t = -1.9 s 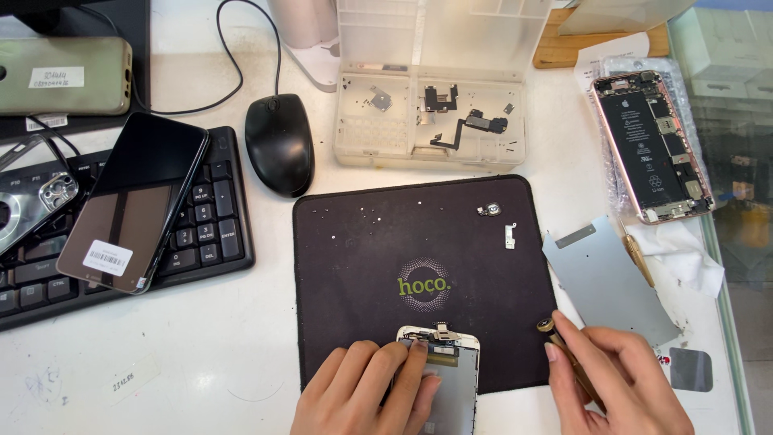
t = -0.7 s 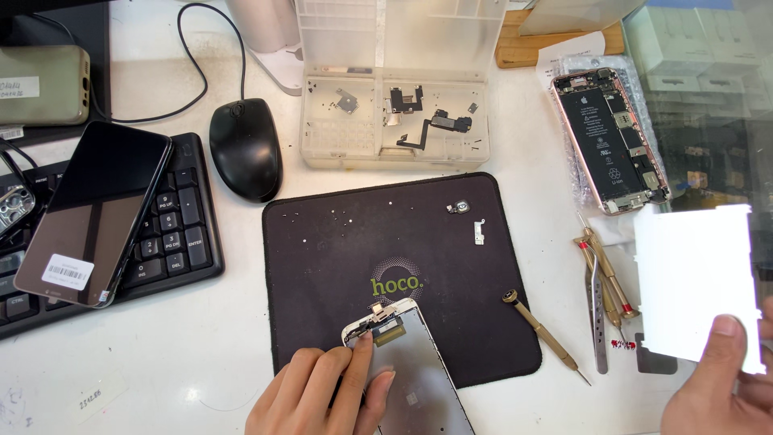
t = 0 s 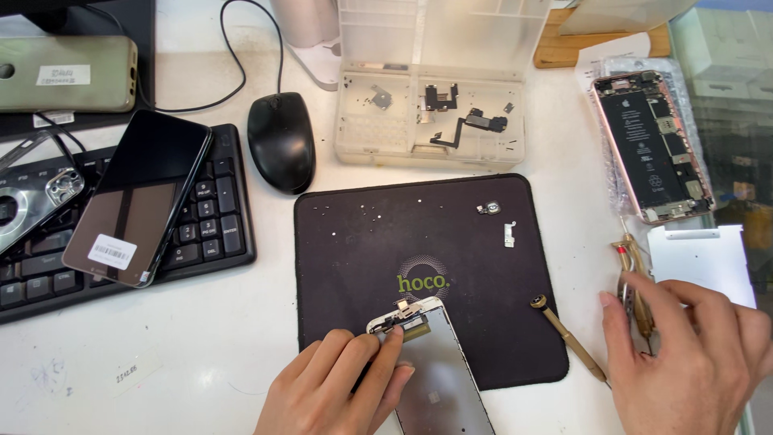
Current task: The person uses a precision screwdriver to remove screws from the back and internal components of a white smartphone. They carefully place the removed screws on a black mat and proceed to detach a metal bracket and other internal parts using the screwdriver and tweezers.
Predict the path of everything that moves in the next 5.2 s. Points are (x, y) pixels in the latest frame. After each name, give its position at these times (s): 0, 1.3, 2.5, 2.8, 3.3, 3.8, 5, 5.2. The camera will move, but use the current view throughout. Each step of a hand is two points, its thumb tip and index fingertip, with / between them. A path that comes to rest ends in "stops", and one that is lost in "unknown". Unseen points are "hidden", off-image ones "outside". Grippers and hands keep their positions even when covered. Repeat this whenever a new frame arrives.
white smartphone screen assembly: (432, 378) (436, 376) (489, 347) (487, 349) stops
curved metal tweezers: (626, 296) (652, 320) (472, 379) (470, 376) (463, 377) (461, 379) (440, 369) (450, 372)
left hand: (402, 371)/(392, 337) (393, 419)/(382, 349) (424, 396)/(407, 363) (422, 396)/(406, 362) stops
right hand: (623, 316)/(644, 293) (634, 340)/(657, 337) (452, 380)/(453, 344) (452, 378)/(448, 347) (442, 379)/(444, 345) (440, 382)/(440, 348) (437, 381)/(438, 357) (439, 376)/(442, 354)

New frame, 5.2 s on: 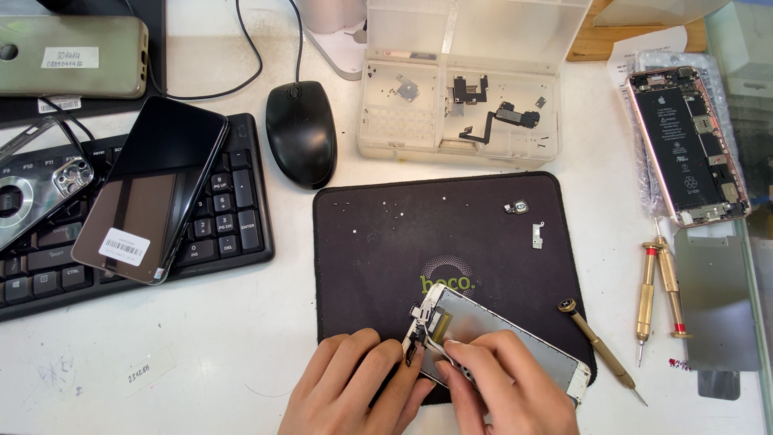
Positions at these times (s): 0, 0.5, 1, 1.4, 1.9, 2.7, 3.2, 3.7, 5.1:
curved metal tweezers: (459, 369) (454, 362) (474, 358) (484, 370) (446, 360) (439, 361) (454, 351) (480, 366) (548, 379)
small black flex cable: (418, 332) (418, 332) (424, 327) (421, 331) (419, 322) (420, 325) (431, 322) (437, 319) (508, 305)
left hand: (431, 389)/(413, 359) (427, 384)/(410, 354) (430, 385)/(413, 353) (429, 383)/(412, 354) (427, 382)/(408, 361) (432, 379)/(410, 360) (435, 378)/(417, 357) (441, 378)/(428, 346) (443, 382)/(429, 348)
right hand: (449, 372)/(452, 351) (454, 371)/(461, 351) (462, 361)/(465, 335) (465, 375)/(470, 346) (440, 353)/(423, 313) (456, 337)/(439, 310) (457, 335)/(446, 303) (455, 340)/(455, 311) (511, 319)/(529, 312)

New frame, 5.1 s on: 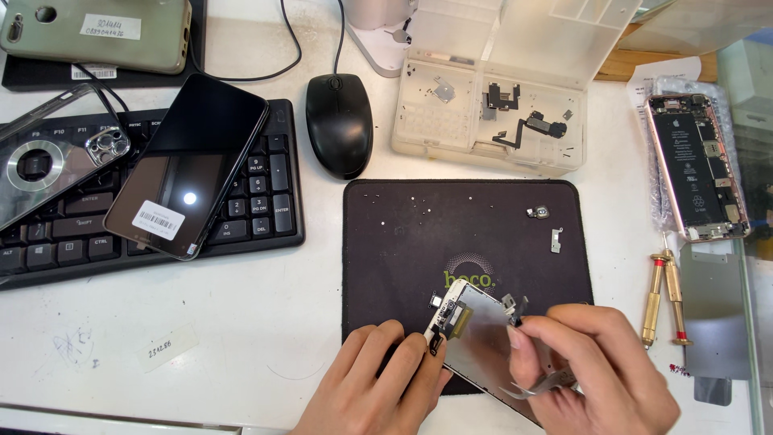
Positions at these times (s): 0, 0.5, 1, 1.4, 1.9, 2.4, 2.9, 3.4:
curved metal tweezers: (550, 382) (506, 341) (507, 319) (496, 323) (372, 241) (490, 151) (387, 176) (408, 166)
small black flex cable: (515, 309) (467, 286) (473, 271) (459, 275) (334, 197) (443, 123) (370, 145) (369, 145)
black wired computer mouse: (339, 124) (339, 124) (339, 124) (339, 124) (339, 124) (339, 124) (339, 124) (326, 90)
left hand: (446, 381)/(433, 347) (435, 344)/(415, 300) (436, 288)/(421, 293) (387, 276)/(380, 273) (325, 208)/(312, 203) (341, 178)/(335, 171) (343, 182)/(340, 176) (328, 153)/(344, 122)
right hand: (516, 323)/(534, 316) (480, 308)/(490, 287) (482, 287)/(493, 274) (470, 289)/(477, 274) (365, 220)/(372, 208) (443, 132)/(456, 122) (395, 155)/(404, 152) (405, 164)/(393, 148)

